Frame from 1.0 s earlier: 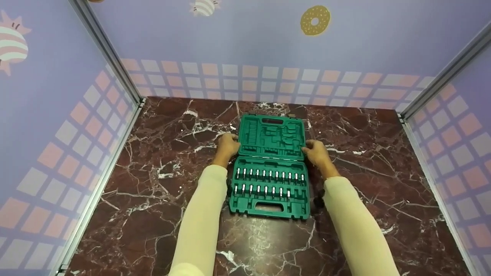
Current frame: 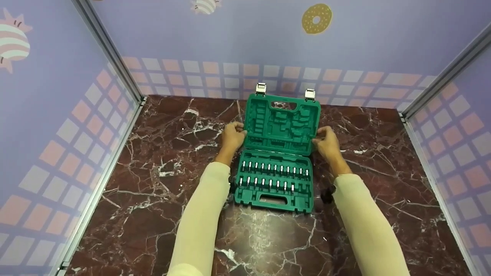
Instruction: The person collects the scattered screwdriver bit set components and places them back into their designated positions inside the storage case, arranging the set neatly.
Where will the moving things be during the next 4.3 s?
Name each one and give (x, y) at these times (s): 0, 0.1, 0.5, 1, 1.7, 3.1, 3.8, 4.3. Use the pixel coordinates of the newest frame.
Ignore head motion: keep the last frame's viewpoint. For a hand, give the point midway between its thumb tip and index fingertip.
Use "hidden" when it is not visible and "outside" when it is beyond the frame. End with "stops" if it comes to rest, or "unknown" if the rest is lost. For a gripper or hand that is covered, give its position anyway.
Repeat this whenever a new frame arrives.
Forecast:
green plastic screwdriver bit case: (277, 154) (278, 154) (279, 152) (282, 151) (282, 158) (283, 162) stops
left hand: (243, 126) (243, 125) (244, 123) (244, 123) (243, 129) (241, 153) (242, 163) (245, 168)
right hand: (313, 133) (313, 133) (314, 128) (318, 129) (320, 135) (321, 161) (317, 173) (314, 178)

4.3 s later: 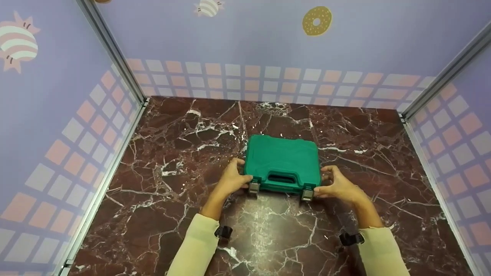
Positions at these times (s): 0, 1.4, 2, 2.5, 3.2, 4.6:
left hand: (246, 167) (252, 173) stops
right hand: (315, 177) (308, 180) (302, 180) stops

